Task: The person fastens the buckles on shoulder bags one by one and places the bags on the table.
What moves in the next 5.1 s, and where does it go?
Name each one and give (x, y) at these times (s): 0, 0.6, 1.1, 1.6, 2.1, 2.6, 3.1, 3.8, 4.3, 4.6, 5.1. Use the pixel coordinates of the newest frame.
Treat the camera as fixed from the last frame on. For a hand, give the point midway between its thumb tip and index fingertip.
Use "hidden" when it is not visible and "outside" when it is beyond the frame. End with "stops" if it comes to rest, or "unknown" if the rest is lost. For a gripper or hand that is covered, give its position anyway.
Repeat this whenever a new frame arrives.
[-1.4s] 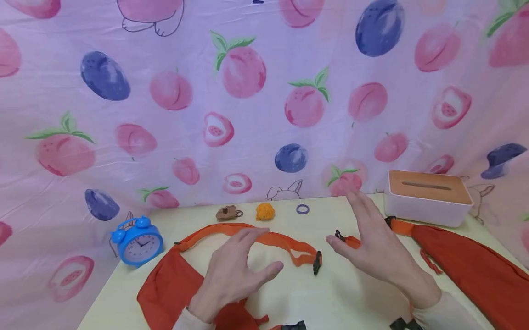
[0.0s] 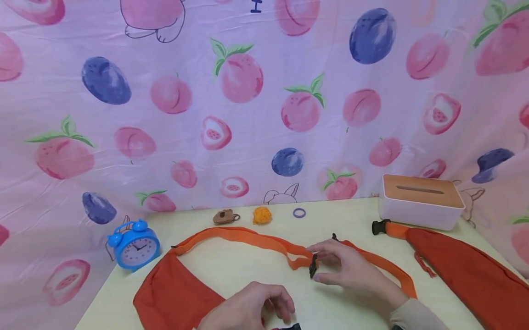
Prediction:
left hand: (288, 309) (286, 303) (285, 289) (281, 269) (281, 268) (287, 274) (280, 266) (282, 265) stops
right hand: (306, 255) (308, 258) (309, 255) (310, 253) (303, 259) (300, 267) (299, 261) (298, 261) stops

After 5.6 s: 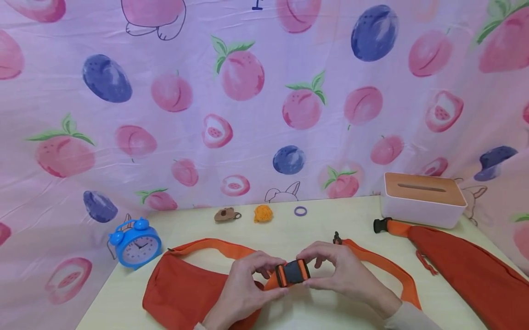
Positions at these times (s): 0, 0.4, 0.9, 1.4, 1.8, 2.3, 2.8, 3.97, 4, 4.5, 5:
orange-red shoulder bag: (471, 273) (471, 273) (471, 273) (471, 273) (471, 273) (471, 273) (471, 273) (486, 263) (486, 263) (485, 262) (493, 265)
left hand: (286, 266) (288, 265) (290, 257) (296, 249) (299, 242) (322, 230) (339, 230) (339, 243) (338, 243) (339, 236) (336, 229)
right hand: (297, 261) (299, 251) (319, 227) (361, 199) (376, 193) (382, 201) (376, 213) (374, 219) (374, 219) (376, 220) (380, 217)

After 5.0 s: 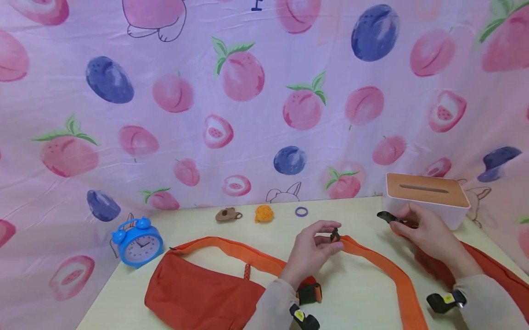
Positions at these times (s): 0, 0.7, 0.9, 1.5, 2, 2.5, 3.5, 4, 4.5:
orange-red shoulder bag: (484, 269) (489, 272) (492, 273) (492, 274) (452, 275) (448, 273) (438, 275) (434, 275) (433, 275)
left hand: (336, 230) (337, 231) (336, 231) (337, 224) (337, 225) (339, 232) (348, 229) stops
right hand: (381, 218) (378, 220) (379, 218) (380, 214) (383, 216) (382, 218) (372, 223) (367, 226) (366, 227)

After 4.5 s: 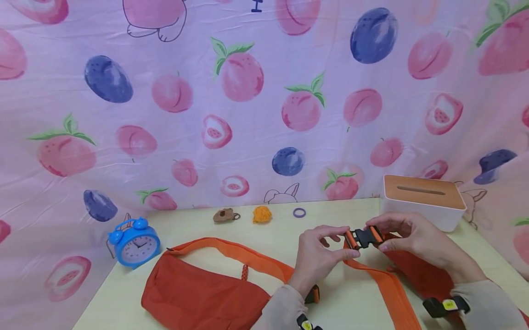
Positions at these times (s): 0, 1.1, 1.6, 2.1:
orange-red shoulder bag: (430, 276) (425, 277) (422, 277) (416, 273)
left hand: (348, 231) (349, 233) (345, 227) (340, 219)
right hand: (364, 228) (361, 231) (358, 225) (362, 214)

